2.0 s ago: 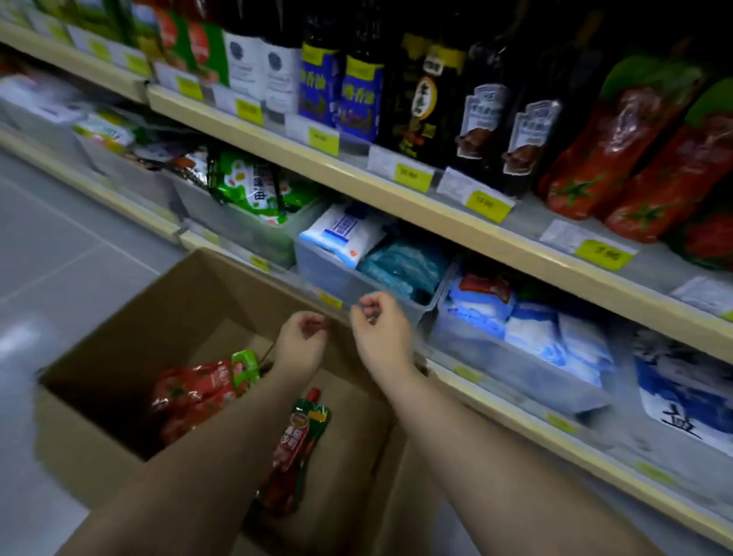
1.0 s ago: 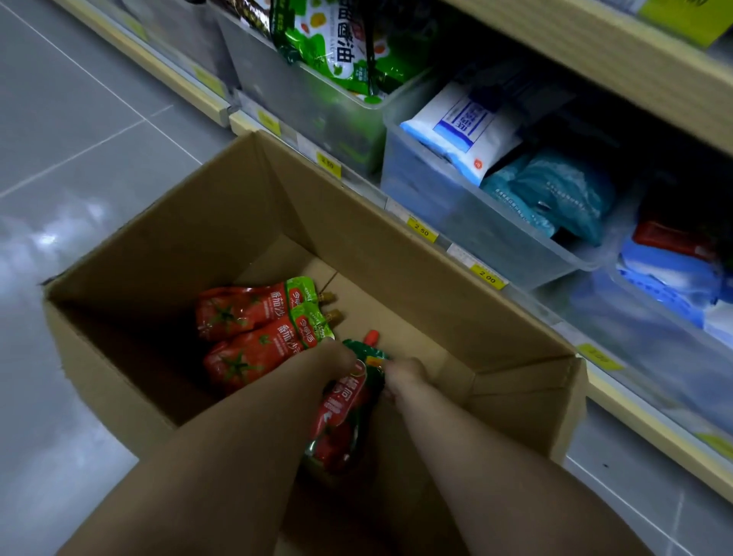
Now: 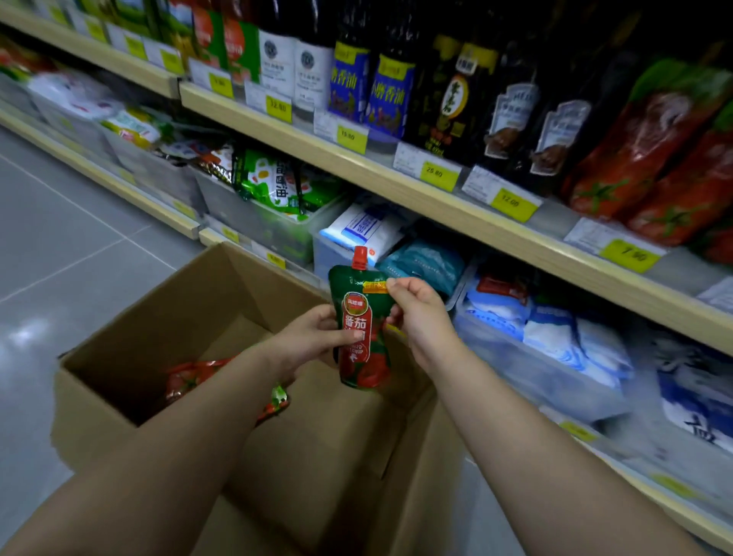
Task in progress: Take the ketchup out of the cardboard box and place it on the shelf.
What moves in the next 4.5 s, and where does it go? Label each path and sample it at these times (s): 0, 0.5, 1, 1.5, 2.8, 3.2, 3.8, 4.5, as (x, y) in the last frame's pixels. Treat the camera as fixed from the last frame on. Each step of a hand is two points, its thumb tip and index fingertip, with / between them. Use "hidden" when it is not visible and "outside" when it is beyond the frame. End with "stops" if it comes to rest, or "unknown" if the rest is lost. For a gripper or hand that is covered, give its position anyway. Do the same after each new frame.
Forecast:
dark green ketchup pouch with red cap: (360, 326) (512, 288) (728, 251) outside outside stops
red ketchup pouch with light green top: (270, 405) (270, 405) (270, 405) (270, 405) (270, 405) (270, 405) (270, 405) (234, 383)
left hand: (364, 336)/(357, 318) (520, 288)/(507, 277) outside outside (717, 219)/(732, 189) (413, 284)/(409, 272) (249, 377)/(244, 378) (249, 397)/(230, 375)
right hand: (387, 282)/(386, 291) (553, 254)/(543, 271) outside outside outside (451, 268)/(469, 270) (296, 377)/(295, 377) (282, 373)/(282, 371)

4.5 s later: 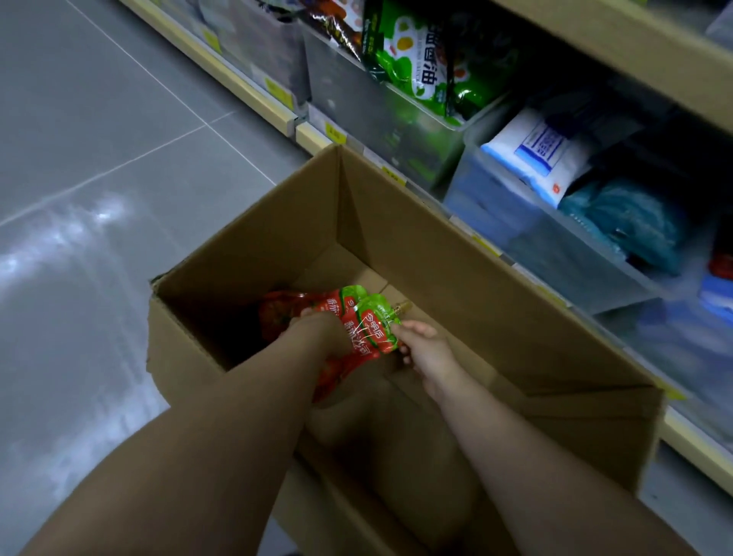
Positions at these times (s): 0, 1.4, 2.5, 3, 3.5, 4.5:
red ketchup pouch with light green top: (354, 343) outside outside outside outside outside
red ketchup pouch with light green top: (307, 307) (307, 307) (307, 307) (307, 307) (307, 307) (338, 316)
left hand: (350, 347)/(326, 313) outside outside outside (567, 247)/(557, 237) (327, 285)/(323, 292)
right hand: (392, 326)/(394, 326) outside outside outside outside (363, 324)/(365, 326)

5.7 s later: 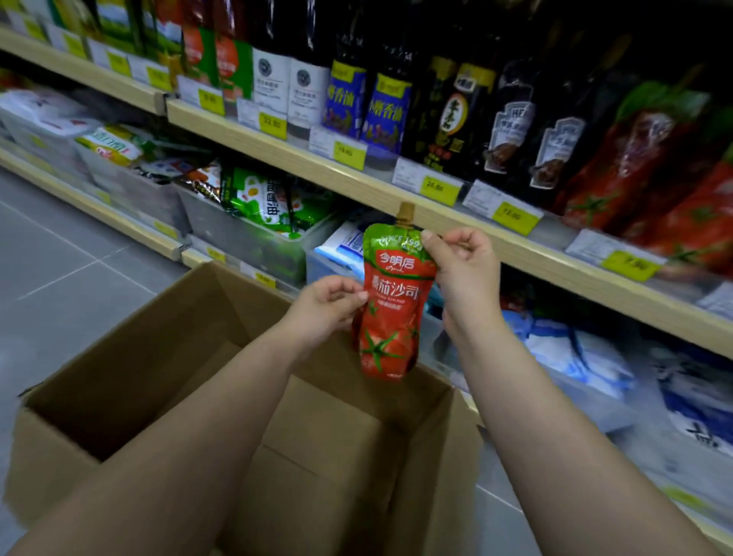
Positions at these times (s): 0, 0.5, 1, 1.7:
red ketchup pouch with light green top: (395, 300) (579, 260) outside (725, 125)
left hand: (366, 296)/(363, 298) (505, 258)/(511, 263) (636, 173)/(630, 158) (622, 179)/(603, 148)
right hand: (424, 231)/(446, 239) (571, 271)/(560, 284) (715, 170)/(693, 181) (684, 177)/(661, 177)

